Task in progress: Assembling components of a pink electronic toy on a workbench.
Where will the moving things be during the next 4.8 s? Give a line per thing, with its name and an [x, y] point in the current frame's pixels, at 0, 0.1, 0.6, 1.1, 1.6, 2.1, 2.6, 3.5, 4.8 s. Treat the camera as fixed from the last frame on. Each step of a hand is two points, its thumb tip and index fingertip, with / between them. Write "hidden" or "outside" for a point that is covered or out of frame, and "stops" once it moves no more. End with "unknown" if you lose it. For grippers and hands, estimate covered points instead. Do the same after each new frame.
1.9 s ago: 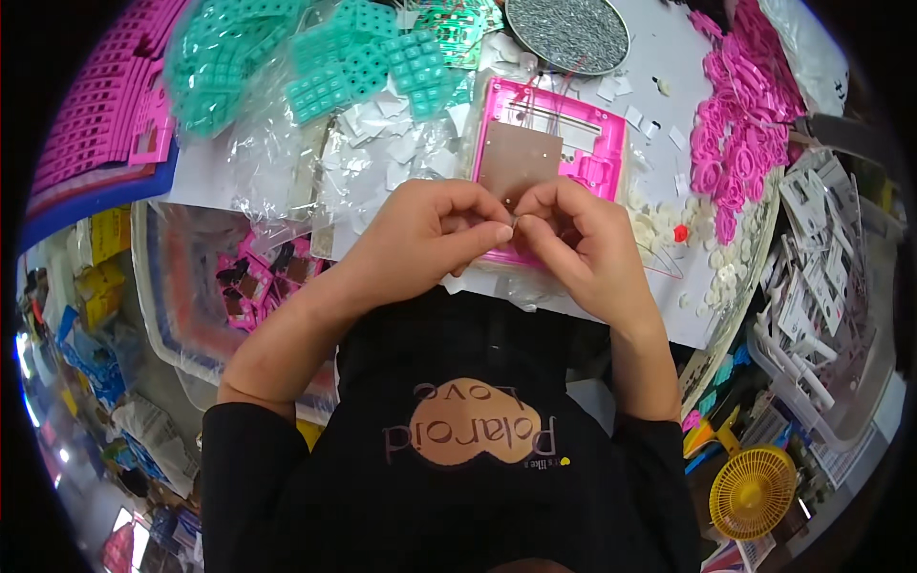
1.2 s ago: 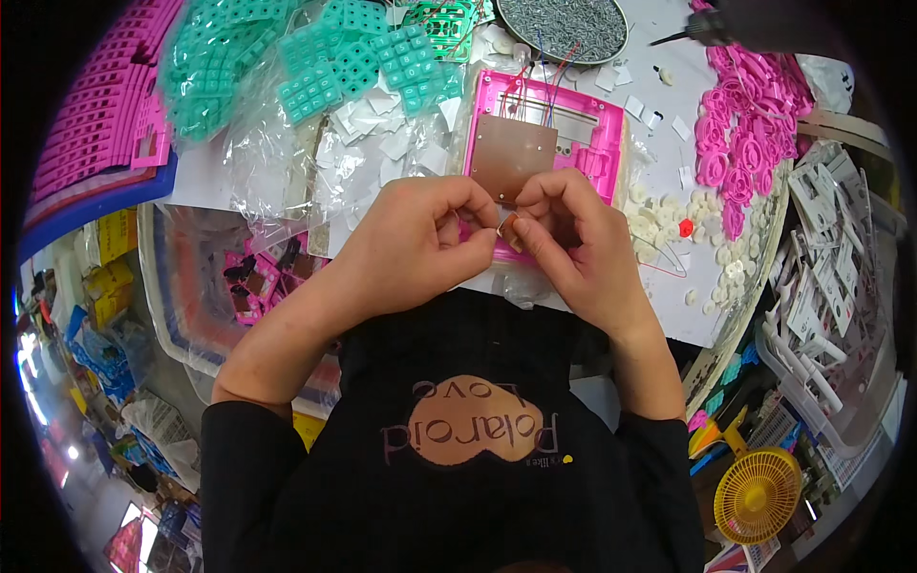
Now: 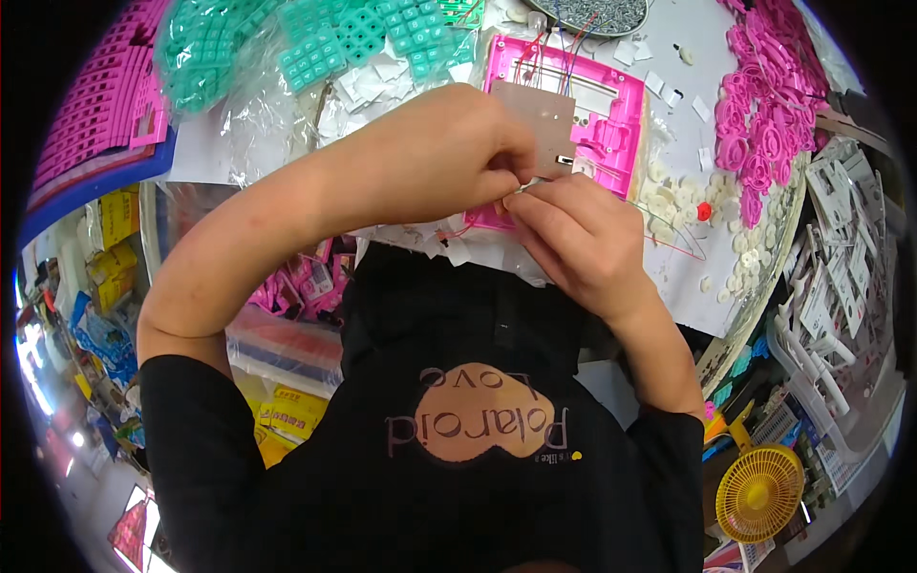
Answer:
small orange circuit board with wires: [502, 205] [497, 205] [497, 199] [497, 193] [497, 187] stops
left hand: [507, 185]/[511, 172] [500, 183]/[511, 172] [504, 181]/[518, 165] [502, 179]/[519, 164] [441, 238]/[442, 221] [512, 110]/[505, 134] [456, 114]/[487, 140] [460, 215]/[477, 186] [525, 271]/[578, 243]
right hand: [522, 220]/[519, 204] [519, 218]/[515, 202] [523, 214]/[514, 199] [525, 220]/[513, 198] [529, 235]/[504, 191] [527, 231]/[497, 176] [524, 247]/[515, 180] [609, 224]/[610, 209] [600, 246]/[612, 242]

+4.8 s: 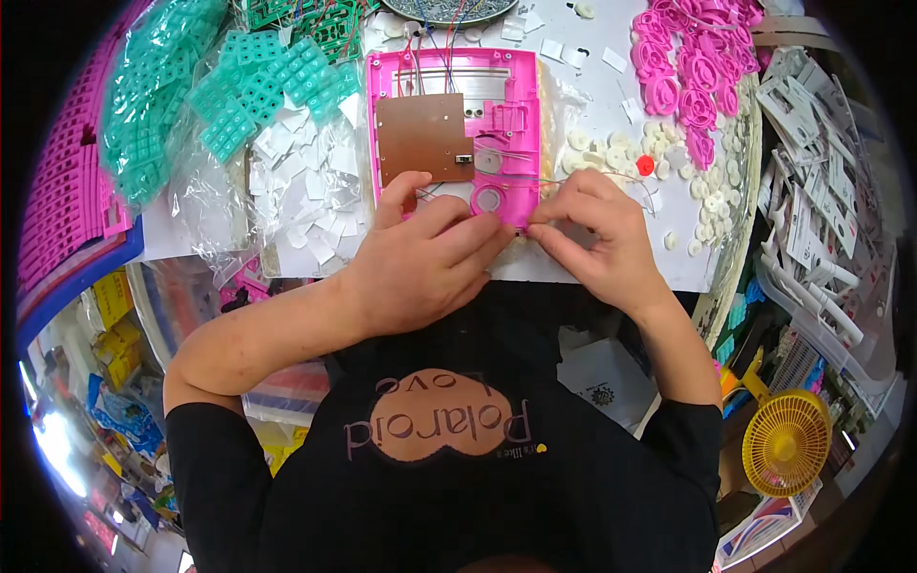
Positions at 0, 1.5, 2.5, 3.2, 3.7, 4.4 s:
left hand: [467, 275]/[507, 234] [403, 50]/[404, 37] [449, 82]/[443, 76] [476, 113]/[467, 105] [466, 92]/[457, 78] [467, 84]/[453, 82]
right hand: [532, 232]/[543, 224] [456, 146]/[441, 124] [495, 121]/[496, 115] [496, 152]/[504, 144] [501, 129]/[498, 123] [491, 109]/[497, 97]

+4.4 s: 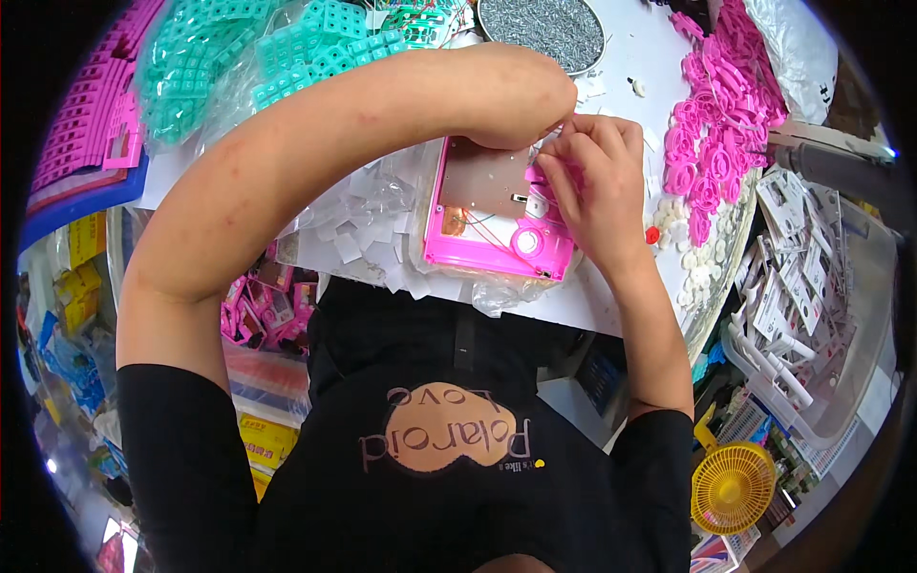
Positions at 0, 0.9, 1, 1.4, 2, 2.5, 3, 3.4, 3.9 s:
left hand: [532, 128]/[517, 121] [521, 131]/[533, 121] [525, 130]/[539, 119] [469, 74]/[466, 48] [503, 120]/[508, 98] [501, 132]/[496, 120] [501, 148]/[504, 138] [491, 139]/[494, 131] [467, 161]/[477, 146]
right hand: [546, 158]/[556, 150] [545, 194]/[539, 151] [543, 198]/[539, 152] [536, 204]/[542, 156] [521, 128]/[525, 131] [528, 135]/[535, 120] [549, 173]/[546, 125] [669, 201]/[680, 178] [715, 102]/[724, 87]

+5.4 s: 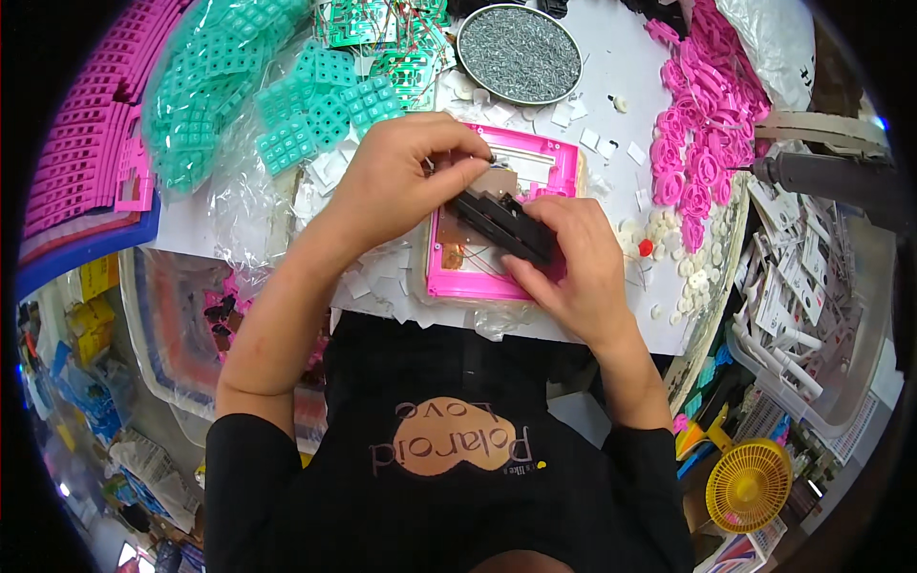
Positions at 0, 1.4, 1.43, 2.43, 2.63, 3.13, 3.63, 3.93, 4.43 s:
black plastic mechanism: [504, 226] [500, 213] [501, 214] [503, 207] [503, 207] [503, 207] [503, 207] [503, 207] [514, 207]
gray electric screwdriver: [831, 176] [831, 176] [831, 176] [831, 176] [831, 176] [756, 60] [779, 219] [766, 329] [772, 294]
left hand: [477, 165]/[480, 153] [471, 210]/[484, 192] [471, 209]/[485, 192] [498, 61]/[490, 62] [521, 66]/[505, 65] [525, 58]/[513, 58] [511, 190]/[521, 182] [497, 256]/[506, 253] [490, 247]/[501, 205]
right hand: [519, 261]/[533, 208] [534, 237]/[514, 191] [535, 237]/[514, 192] [549, 249]/[551, 178] [687, 178]/[727, 141] [716, 30]/outside [747, 234]/[763, 137] [700, 360]/[746, 279] [718, 308]/[749, 234]

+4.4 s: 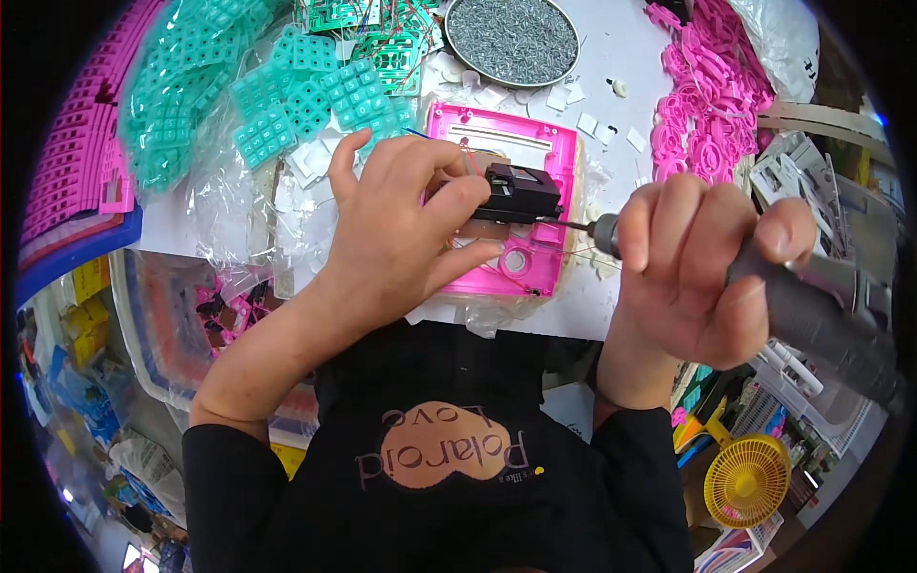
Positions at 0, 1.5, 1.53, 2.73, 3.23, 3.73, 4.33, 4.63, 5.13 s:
black plastic mechanism: [509, 196] [492, 200] [491, 200] [523, 143] [503, 135] [495, 133] [495, 133] [495, 133] [527, 145]
gray electric screwdriver: [788, 301] [736, 259] [736, 262] hidden hidden hidden [819, 162] [807, 256] [767, 119]
left hand: [483, 240]/[494, 194] [474, 225]/[484, 169] [475, 225]/[484, 170] [479, 212]/[466, 123] [468, 198]/[482, 128] [506, 48]/[504, 46] [536, 130]/[547, 119] [533, 218]/[537, 207] [512, 163]/[519, 142]
right hand: [739, 322]/[780, 240] [521, 187]/[568, 121] [510, 188]/[562, 126] [547, 96]/[552, 129] [536, 170]/[526, 126] unknown

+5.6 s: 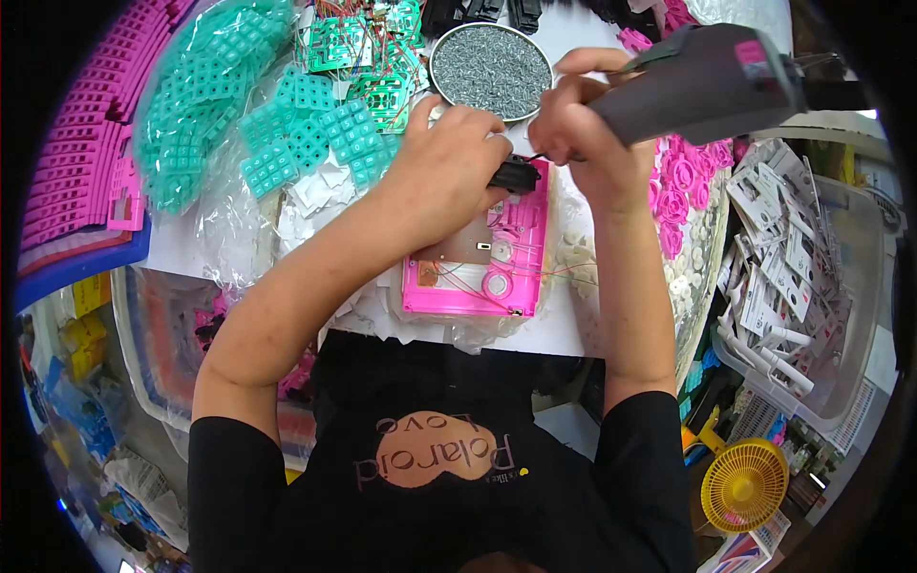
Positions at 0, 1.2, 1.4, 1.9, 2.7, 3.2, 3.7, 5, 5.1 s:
gray electric screwdriver: [688, 93] [741, 80] stops
pink panel with keypad holes: hidden hidden hidden hidden [147, 170] [119, 206] [447, 235] [443, 234] [441, 223]
left hand: [496, 182]/[499, 157] [298, 364]/[295, 349] [378, 363]/[384, 339] [468, 329]/[494, 276] [157, 159]/[143, 146] [177, 225]/[91, 165] [380, 248]/[387, 203] [377, 252]/[336, 161] [371, 265]/[292, 152]
right hand: [552, 108]/[558, 66] [487, 243]/[495, 236] [498, 256]/[498, 229] [516, 242]/[522, 233] [529, 240]/[535, 231] [437, 343]/[460, 206] [594, 296]/[587, 243] [482, 282]/[488, 198] [472, 278]/[485, 198]

